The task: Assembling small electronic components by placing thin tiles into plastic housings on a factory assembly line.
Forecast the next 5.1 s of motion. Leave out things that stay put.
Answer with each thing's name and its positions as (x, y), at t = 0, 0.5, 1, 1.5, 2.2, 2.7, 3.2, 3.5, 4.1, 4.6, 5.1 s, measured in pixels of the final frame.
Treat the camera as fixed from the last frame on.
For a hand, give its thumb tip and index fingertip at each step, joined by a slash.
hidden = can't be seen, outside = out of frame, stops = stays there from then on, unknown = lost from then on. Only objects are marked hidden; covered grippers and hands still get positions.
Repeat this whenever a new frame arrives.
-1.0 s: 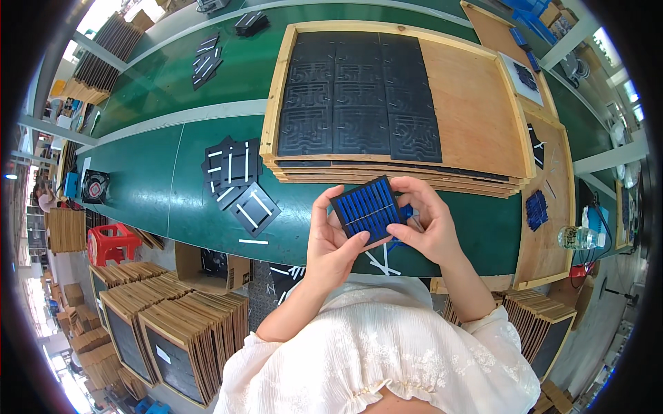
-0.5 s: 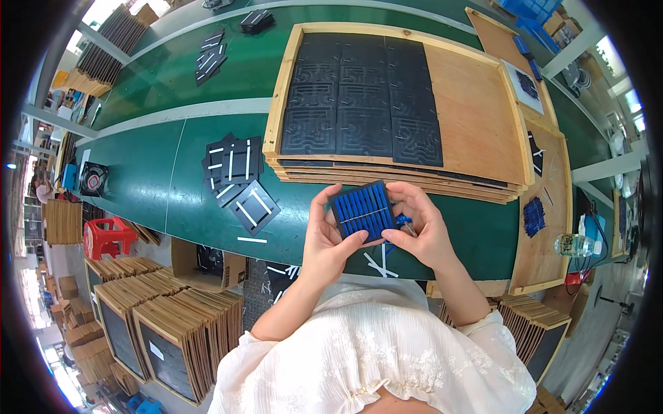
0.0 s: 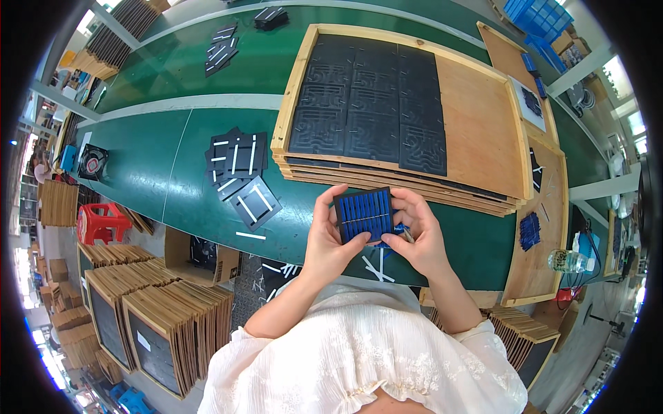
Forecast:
black panel with blue solar cells: (365, 215) (382, 219) (383, 221) (383, 218) (468, 132) (461, 72) (456, 75) stops
black square plastic housing: (255, 203) (255, 203) (255, 203) (255, 203) (255, 203) (255, 203) (255, 203) (258, 204) (323, 219) (352, 228) (362, 238)
small metal blade tool: (407, 235) (407, 221) (431, 214) (437, 213) (474, 162) (467, 82) (448, 118) (429, 151) (381, 224) (401, 209) (381, 207)
white tape backing strip: (262, 198) (262, 198) (262, 198) (262, 198) (262, 198) (262, 198) (262, 198) (264, 199) (334, 212) (355, 214) (368, 224)
white tape backing strip: (247, 209) (247, 209) (247, 209) (247, 209) (247, 209) (247, 209) (247, 209) (249, 212) (312, 228) (348, 243) (356, 252)
left hand: (367, 235)/(343, 185) (361, 229)/(357, 190) (359, 229)/(351, 187) (352, 222)/(355, 221) (328, 227)/(334, 213) (327, 226)/(332, 215) (340, 241)/(342, 224) (269, 223)/(252, 193) (330, 241)/(294, 192) (322, 208)/(373, 216) (330, 211)/(378, 224)
right hand: (383, 239)/(391, 192) (374, 232)/(393, 179) (398, 220)/(404, 192) (404, 217)/(408, 187) (437, 175)/(457, 107) (452, 89)/(463, 51) (454, 85)/(470, 50) (472, 124)/(481, 86) (360, 227)/(355, 211) (378, 217)/(385, 193) (363, 228)/(377, 212)

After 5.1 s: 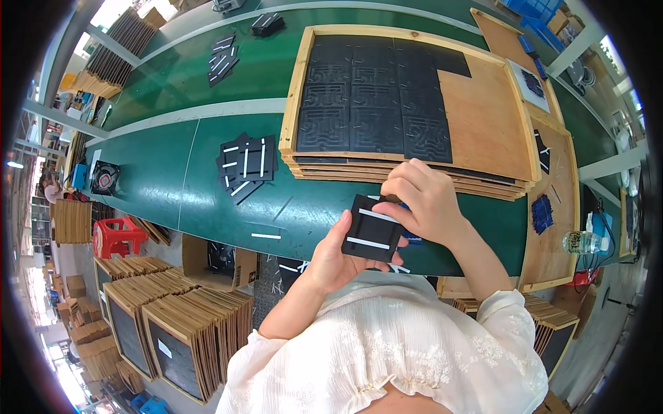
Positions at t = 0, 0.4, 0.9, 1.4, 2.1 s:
black square plastic housing: (373, 229) (371, 230) (345, 205) (345, 209) (371, 237)
small metal blade tool: (391, 198) (376, 239) (357, 284) (381, 272) (391, 249)
white tape backing strip: (368, 243) (367, 244) (369, 263) (370, 282) (369, 283)
left hand: (341, 205)/(389, 216) (340, 206)/(386, 216) (319, 199)/(352, 187) (307, 195)/(359, 192) (343, 204)/(393, 231)
right hand: (374, 220)/(386, 203) (371, 225)/(382, 209) (356, 284)/(351, 275) (366, 263)/(360, 256) (381, 244)/(370, 231)

